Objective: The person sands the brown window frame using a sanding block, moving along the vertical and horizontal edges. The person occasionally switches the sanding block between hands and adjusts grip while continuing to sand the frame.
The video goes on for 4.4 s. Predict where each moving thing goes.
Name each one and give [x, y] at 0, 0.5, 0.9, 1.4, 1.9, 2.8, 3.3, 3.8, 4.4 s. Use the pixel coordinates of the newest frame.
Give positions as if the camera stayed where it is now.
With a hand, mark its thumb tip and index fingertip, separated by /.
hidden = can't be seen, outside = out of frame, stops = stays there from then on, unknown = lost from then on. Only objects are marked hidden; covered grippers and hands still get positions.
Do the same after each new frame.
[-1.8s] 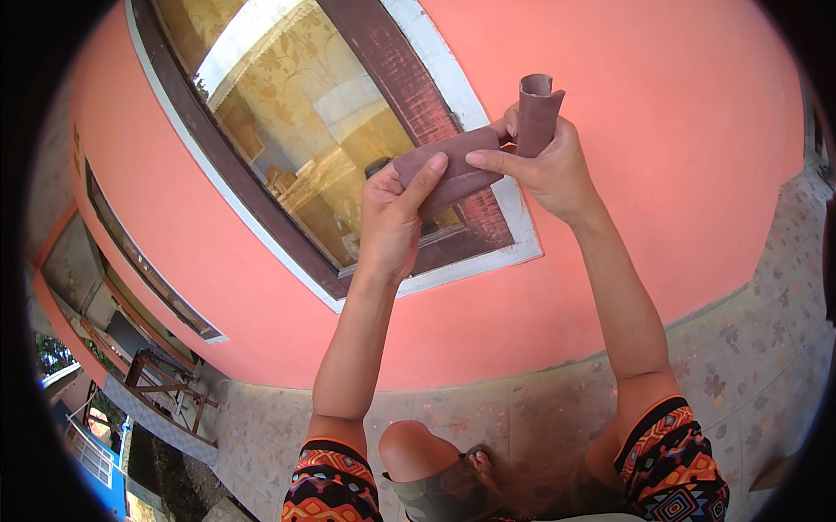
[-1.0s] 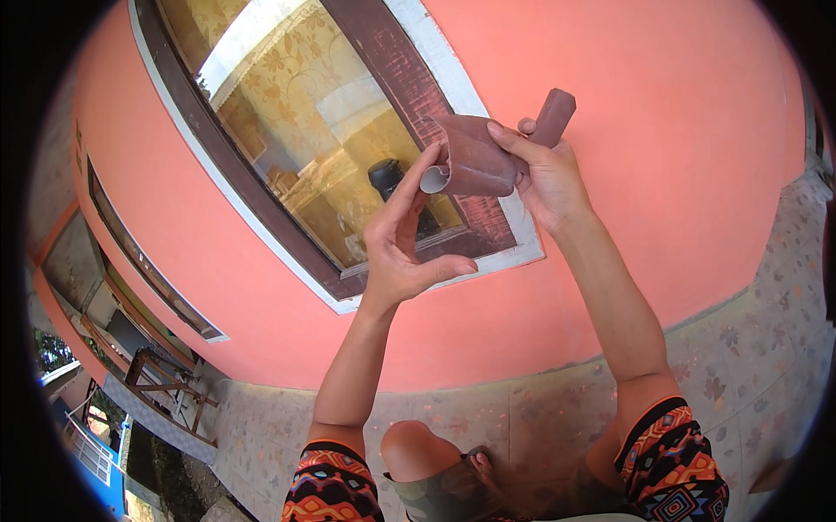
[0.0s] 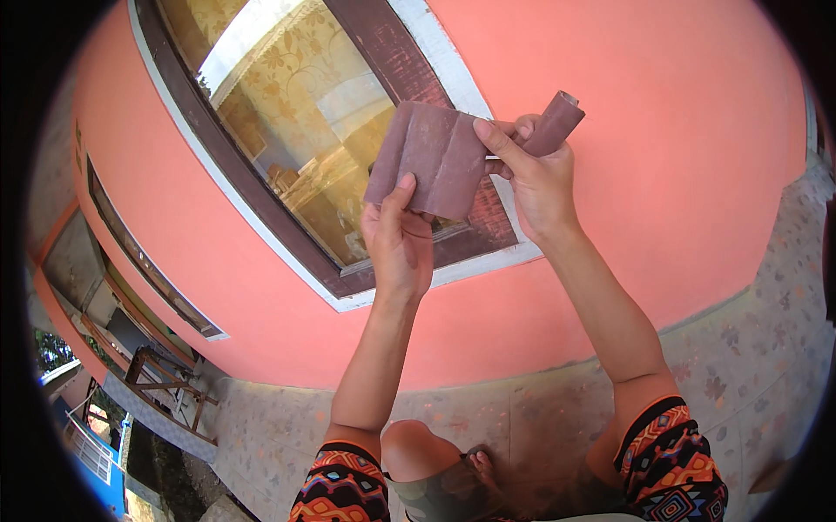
curled maroon sandpaper sheet: [428, 159] [420, 169] [377, 57] [419, 54] [427, 68] [448, 102] [441, 97] [427, 87] [416, 68]
rolled maroon sandpaper tube: [553, 125] [547, 135] [541, 127] [542, 143] stops
left hand: [399, 174]/[404, 149] [420, 174]/[417, 146] [391, 85]/[377, 49] [416, 80]/[405, 40] [424, 84]/[410, 44] [434, 111]/[422, 68] [439, 106]/[428, 63] [434, 92]/[423, 57] [424, 84]/[412, 46]
right hand: [480, 122]/[504, 138] [468, 142]/[507, 148] [490, 127]/[508, 147] [498, 143]/[517, 158] [494, 142]/[516, 156] [496, 143]/[520, 162] [497, 148]/[520, 161] stops

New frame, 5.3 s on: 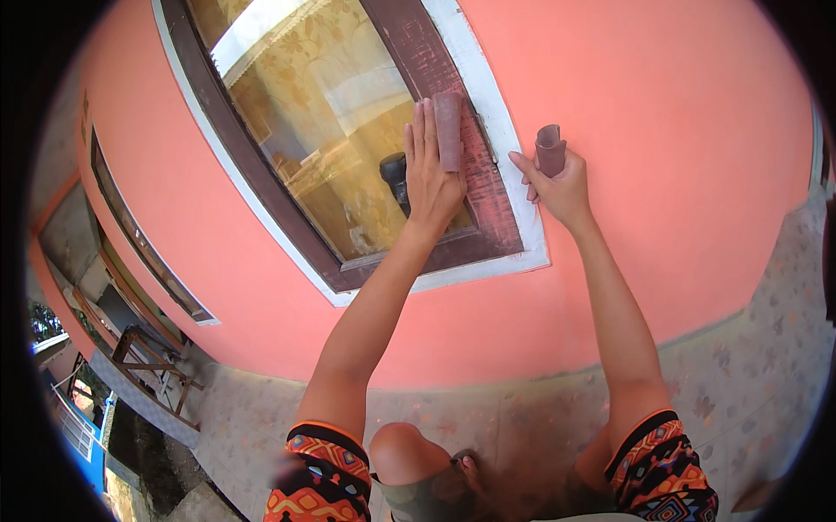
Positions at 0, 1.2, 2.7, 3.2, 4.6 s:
curled maroon sandpaper sheet: [448, 130] [432, 68] [435, 90] [432, 81] [434, 70]
left hand: [457, 134]/[440, 98] [443, 100]/[428, 64] [451, 119]/[433, 81] [446, 105]/[431, 70] [443, 96]/[435, 62]

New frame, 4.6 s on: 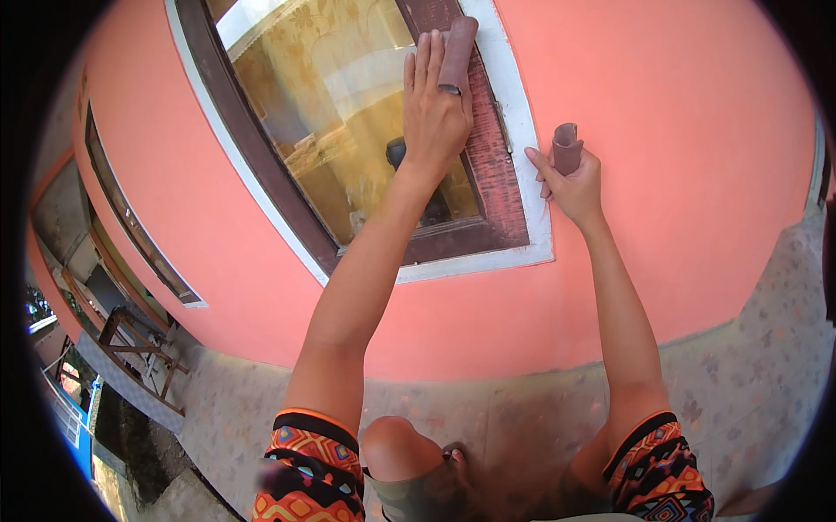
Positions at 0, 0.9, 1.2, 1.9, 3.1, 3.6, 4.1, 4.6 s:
curled maroon sandpaper sheet: [456, 55] [479, 102] [449, 7] [476, 85] [485, 82] [489, 105] [488, 122] [468, 114]
rolled maroon sandpaper tube: [566, 149] [564, 151] [562, 151] [563, 151] [580, 145] [590, 143] [584, 146] [583, 147]
left hand: [463, 82]/[457, 47] [482, 109]/[477, 69] [457, 36]/[448, 1] [479, 105]/[472, 65] [483, 92]/[485, 52] [491, 118]/[483, 73] [488, 131]/[485, 86] [470, 123]/[463, 83]
right hand: [528, 151]/[547, 170] [526, 154]/[539, 162] [526, 153]/[545, 167] [527, 154]/[539, 160] [539, 148]/[558, 164] [546, 143]/[565, 164] [545, 148]/[562, 168] [544, 151]/[561, 169]

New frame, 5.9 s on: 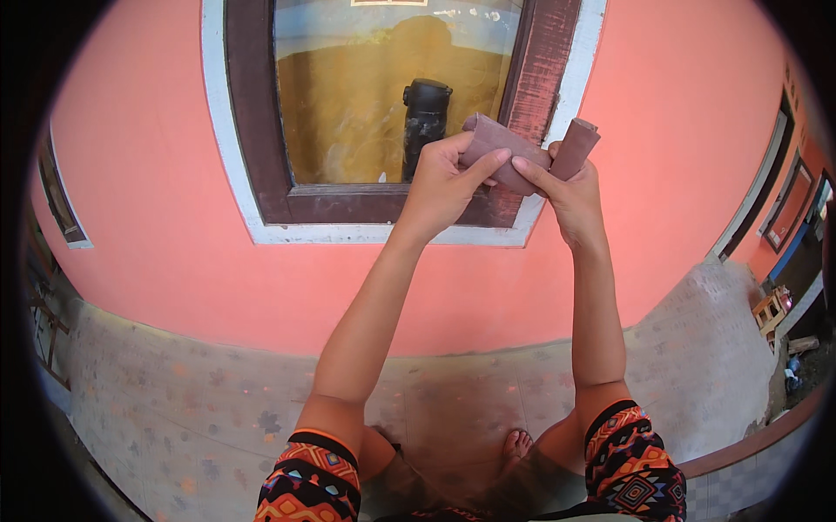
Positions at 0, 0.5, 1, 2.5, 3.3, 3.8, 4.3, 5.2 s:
curled maroon sandpaper sheet: [506, 151] [445, 156] [513, 153] outside [534, 1] [518, 103] [491, 269] [489, 236]
rolled maroon sandpaper tube: [573, 147] [508, 121] [274, 135] [252, 168] [257, 162] [261, 159] [267, 143] [429, 280]
left hand: [503, 148]/[495, 137] [517, 120]/[510, 100] [303, 113]/[293, 119] [268, 142]/[262, 156] [270, 138]/[269, 151] [278, 135]/[275, 145] [294, 126]/[286, 134] [428, 272]/[413, 274]
right hand: [518, 160]/[531, 159] [487, 163]/[506, 135] [528, 134]/[550, 108] outside [505, 10]/outside [503, 116]/[516, 67] [494, 281]/[485, 254] [499, 242]/[486, 214]

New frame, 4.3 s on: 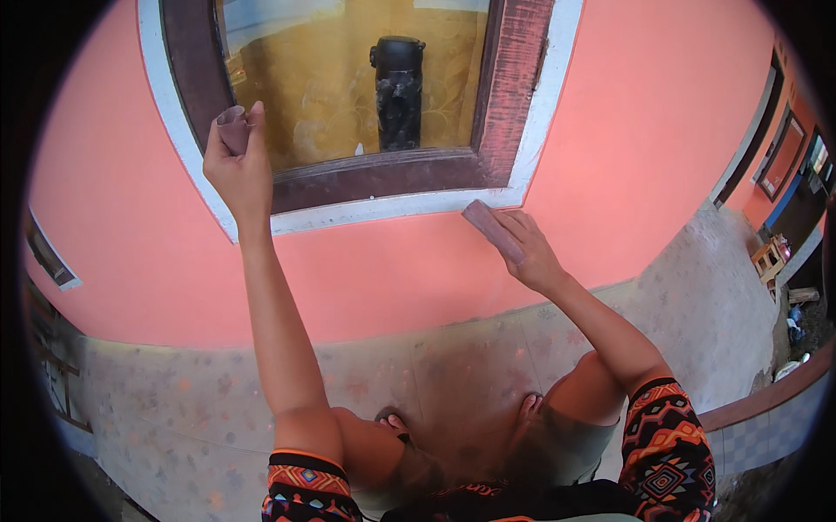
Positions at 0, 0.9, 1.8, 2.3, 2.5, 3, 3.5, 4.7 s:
curled maroon sandpaper sheet: [494, 231] [487, 196] [488, 191] [489, 185] [490, 197] [496, 179] [494, 174] [489, 146]
rolled maroon sandpaper tube: [232, 130] [428, 250] [435, 252] [436, 254] [437, 253] [431, 255] stops
left hand: [260, 106]/[253, 117] [427, 241]/[411, 246] stops
right hand: [497, 243]/[486, 215] [498, 201]/[481, 173] [491, 194]/[474, 161] [498, 193]/[488, 160] [498, 196]/[490, 163] [502, 191]/[499, 152] [501, 194]/[500, 151] [491, 172]/[496, 126]

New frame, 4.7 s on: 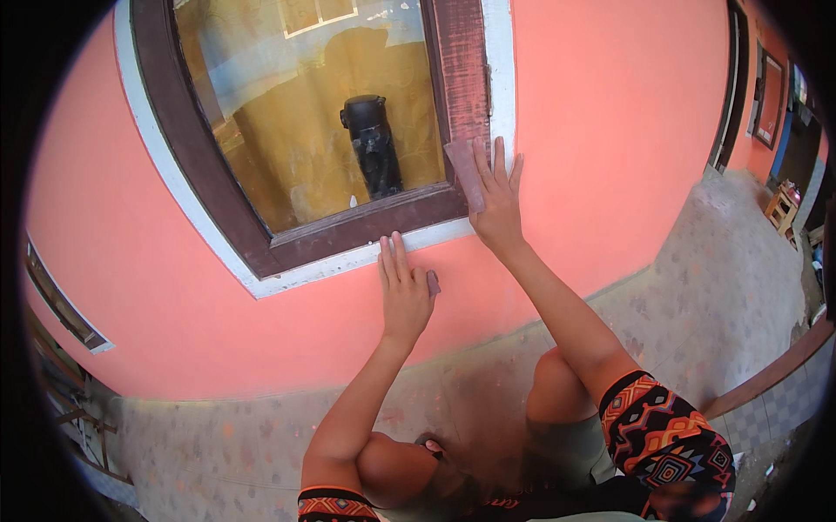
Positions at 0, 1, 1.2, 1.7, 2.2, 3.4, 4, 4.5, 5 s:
curled maroon sandpaper sheet: [466, 174] [468, 209] [475, 181] [480, 227] [466, 217] [470, 197] [478, 196] [462, 139] [466, 74]
right hand: [475, 197]/[468, 155] [480, 215]/[466, 175] [484, 207]/[474, 167] [486, 224]/[474, 192] [480, 226]/[469, 193] [486, 218]/[473, 183] [487, 197]/[472, 165] [474, 151]/[458, 114] [485, 94]/[464, 51]

